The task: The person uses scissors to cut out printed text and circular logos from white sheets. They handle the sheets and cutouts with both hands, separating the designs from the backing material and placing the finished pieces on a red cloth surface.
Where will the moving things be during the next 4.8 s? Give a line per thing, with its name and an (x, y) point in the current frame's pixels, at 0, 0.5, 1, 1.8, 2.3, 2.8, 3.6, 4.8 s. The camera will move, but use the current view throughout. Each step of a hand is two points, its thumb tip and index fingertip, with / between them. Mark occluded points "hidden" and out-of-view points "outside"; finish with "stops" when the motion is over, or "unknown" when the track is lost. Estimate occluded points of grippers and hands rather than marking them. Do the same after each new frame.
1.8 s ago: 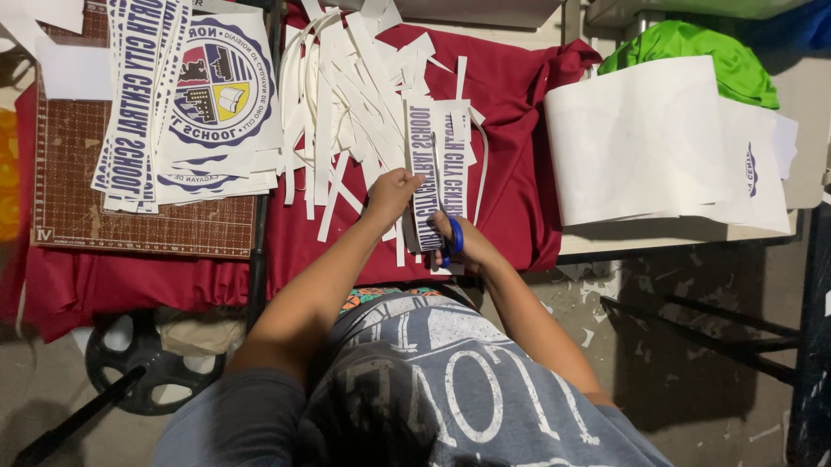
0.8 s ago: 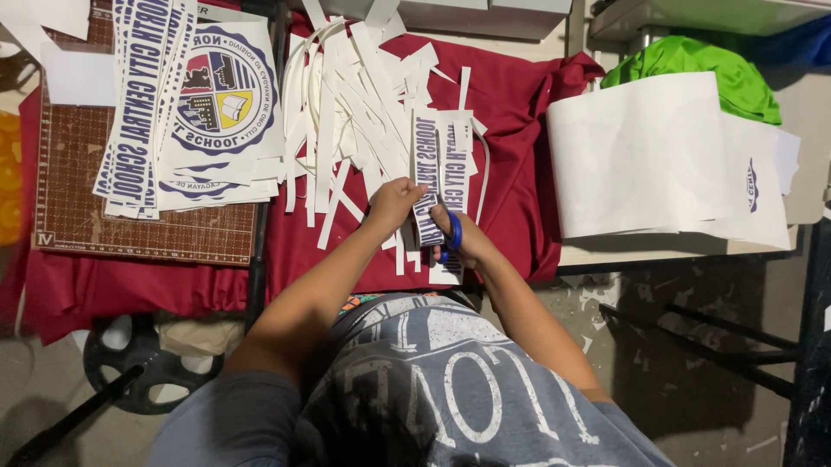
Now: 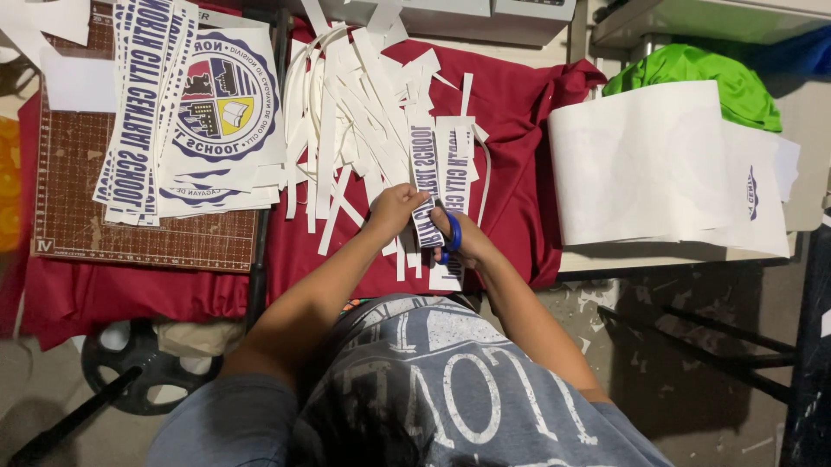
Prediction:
blue-handled scissors: (444, 211) (446, 210) (449, 204) (480, 225) (466, 218) (462, 216) (471, 218) (498, 215)
paper strip with school name: (423, 184) (425, 185) (428, 197) (378, 193) (376, 201) (374, 201) (154, 74) (162, 106)
left hand: (427, 194)/(421, 203) (426, 196)/(420, 207) (429, 197)/(423, 207) (368, 193)/(370, 196) (369, 200)/(375, 201) (369, 200)/(375, 199) (149, 69)/(147, 54) (452, 222)/(462, 201)
right hand: (434, 207)/(429, 231) (435, 205)/(431, 231) (443, 193)/(432, 219) (500, 241)/(478, 251) (489, 236)/(464, 246) (476, 232)/(464, 245) (476, 233)/(470, 247) (471, 226)/(480, 231)

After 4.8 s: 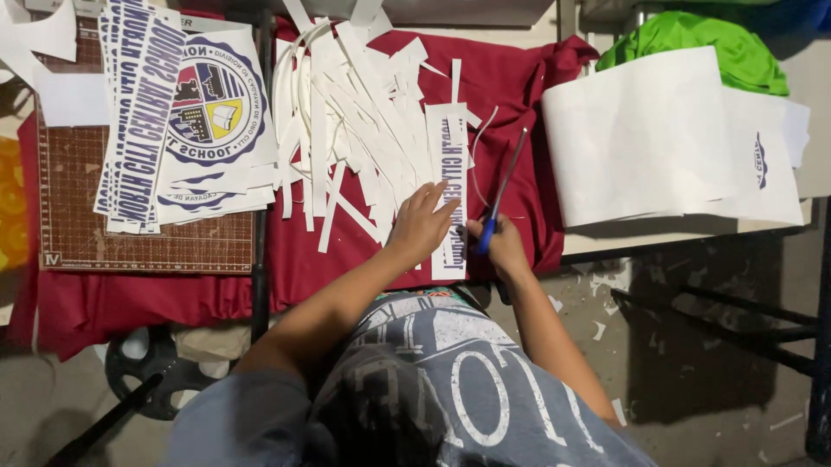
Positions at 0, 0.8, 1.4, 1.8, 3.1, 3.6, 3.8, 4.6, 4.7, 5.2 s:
blue-handled scissors: (495, 211) (508, 161) (522, 156) (494, 167) (505, 142) (468, 144) (467, 136) (434, 233) (428, 234) (428, 228)
wider paper strip with school name: (449, 191) (453, 188) (457, 208) (392, 158) (373, 148) (345, 144) (321, 142) (316, 167) (318, 169) (322, 175)
left hand: (448, 222)/(457, 200) (434, 174)/(441, 177) (402, 170)/(393, 166) (369, 141)/(376, 132) (380, 150)/(383, 152) (341, 148)/(350, 147) (328, 166)/(329, 160) (384, 160)/(387, 161) (385, 166)/(392, 161) (391, 172)/(396, 166)
right hand: (469, 224)/(478, 228) (481, 190)/(490, 184) (489, 198)/(497, 187) (472, 213)/(476, 204) (480, 160)/(488, 155) (437, 165)/(449, 164) (436, 164)/(445, 163) (438, 258)/(428, 259) (429, 260)/(422, 261) (429, 247)/(422, 253)

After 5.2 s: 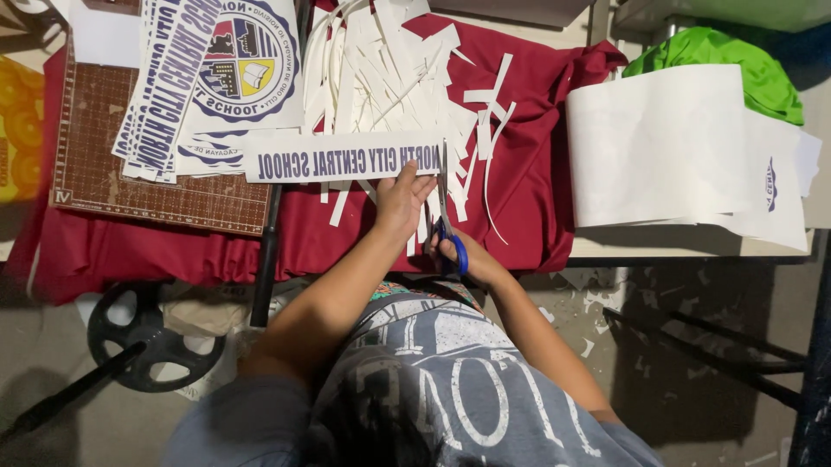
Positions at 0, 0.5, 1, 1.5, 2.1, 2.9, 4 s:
blue-handled scissors: (444, 222) (442, 223) (444, 214) (465, 227) (485, 243) (465, 249) (455, 244)
wider paper strip with school name: (345, 157) (347, 156) (352, 157) (412, 116) (454, 99) (412, 124) (420, 126)
left hand: (412, 162)/(417, 156) (414, 161)/(418, 153) (418, 167)/(424, 162) (438, 165)/(445, 161) (458, 144)/(463, 128) (431, 187)/(438, 183) (433, 189)/(439, 187)
right hand: (443, 242)/(434, 247) (434, 239)/(434, 249) (437, 226)/(435, 242) (460, 245)/(455, 253) (488, 266)/(473, 269) (472, 269)/(458, 279) (456, 263)/(459, 280)

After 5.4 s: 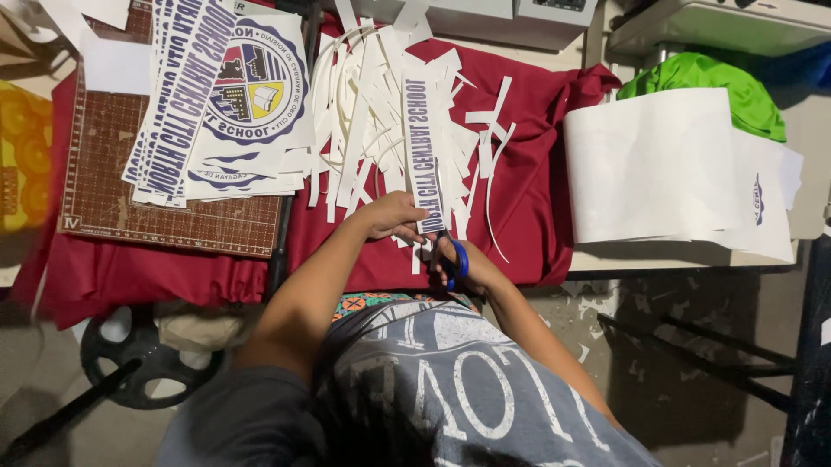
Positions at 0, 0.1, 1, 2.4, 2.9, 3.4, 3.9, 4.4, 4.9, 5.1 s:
blue-handled scissors: (443, 233) (443, 233) (448, 228) (449, 222) (450, 235) (458, 220) (458, 218) (466, 210) (475, 204) (496, 206)
wider paper strip with school name: (422, 153) (422, 153) (424, 160) (427, 181) (427, 189) (441, 199) (441, 198) (445, 200) (425, 174) (411, 180)
left hand: (428, 213)/(435, 217) (428, 213)/(436, 217) (431, 222)/(438, 230) (430, 236)/(437, 247) (418, 148)/(424, 152) (433, 163)/(437, 162) (437, 166)/(441, 163) (443, 174)/(448, 172) (422, 154)/(430, 162) (417, 166)/(417, 175)
right hand: (441, 238)/(436, 261) (439, 239)/(435, 260) (439, 231)/(435, 251) (438, 229)/(432, 243) (439, 243)/(431, 251) (451, 225)/(439, 238) (450, 222)/(437, 233) (457, 212)/(438, 223) (486, 225)/(463, 231) (531, 236)/(492, 238)

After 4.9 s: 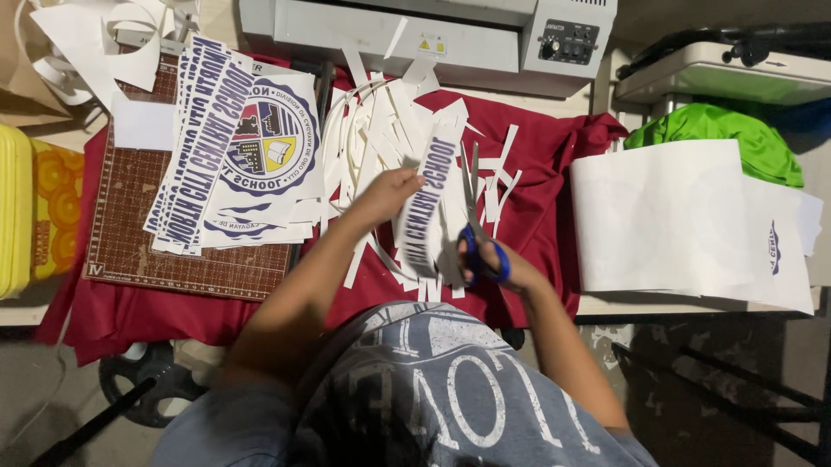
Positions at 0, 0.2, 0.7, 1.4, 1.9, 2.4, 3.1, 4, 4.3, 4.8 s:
blue-handled scissors: (474, 227) (493, 228) (498, 224) (506, 225) (507, 226) (504, 226) (502, 226) (500, 227) (512, 188) (565, 167)
wider paper strip with school name: (427, 198) (414, 204) (399, 211) (416, 226) (419, 222) (420, 221) (418, 220) (413, 219) (424, 236) (459, 205)
left hand: (425, 180)/(432, 188) (419, 191)/(420, 199) (418, 188)/(423, 197) (441, 196)/(443, 205) (443, 197)/(446, 204) (443, 197)/(446, 207) (440, 197)/(444, 205) (437, 195)/(442, 203) (451, 209)/(451, 213) (407, 215)/(409, 210)
right hand: (483, 246)/(463, 252) (525, 256)/(491, 260) (531, 267)/(497, 262) (535, 260)/(507, 261) (533, 258)/(507, 260) (531, 256)/(508, 258) (528, 256)/(506, 258) (513, 258)/(508, 257) (502, 224)/(493, 214) (531, 194)/(539, 187)

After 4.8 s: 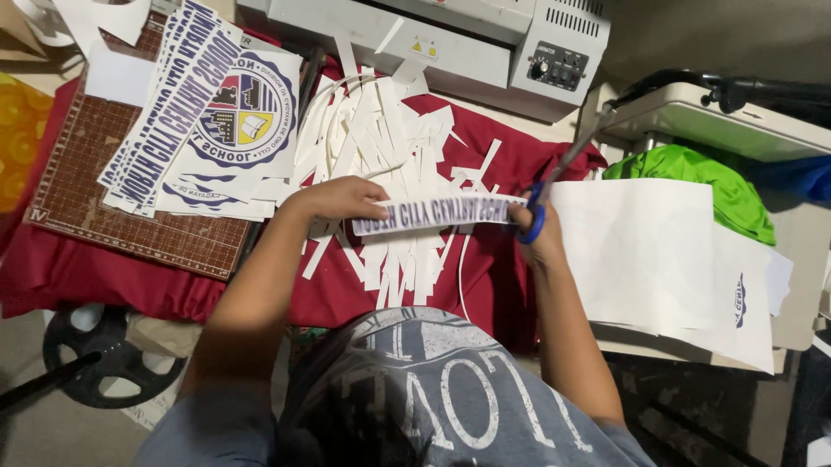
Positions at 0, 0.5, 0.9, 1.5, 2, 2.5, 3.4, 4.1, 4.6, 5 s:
blue-handled scissors: (547, 185) (496, 217) (473, 220) (468, 275) (468, 269) (469, 269) (461, 273) (456, 265) (458, 260) (457, 256)
wider paper strip with school name: (439, 213) (412, 183) (418, 169) (420, 159) (424, 159) (424, 160) (422, 164) (424, 176) (430, 188) (433, 197)
left hand: (385, 216)/(388, 212) (363, 124)/(363, 117) (431, 225)/(411, 197) (440, 215)/(436, 192) (447, 220)/(439, 198) (448, 222)/(442, 198) (443, 226)/(438, 204) (440, 242)/(439, 217) (443, 254)/(442, 231) (441, 263)/(444, 240)
right hand: (512, 209)/(520, 203) (467, 236)/(476, 237) (447, 231)/(453, 236) (475, 298)/(463, 305) (478, 289)/(463, 297) (479, 289)/(462, 296) (466, 289)/(461, 303) (455, 278)/(453, 295) (455, 266)/(451, 286) (452, 257)/(441, 278)

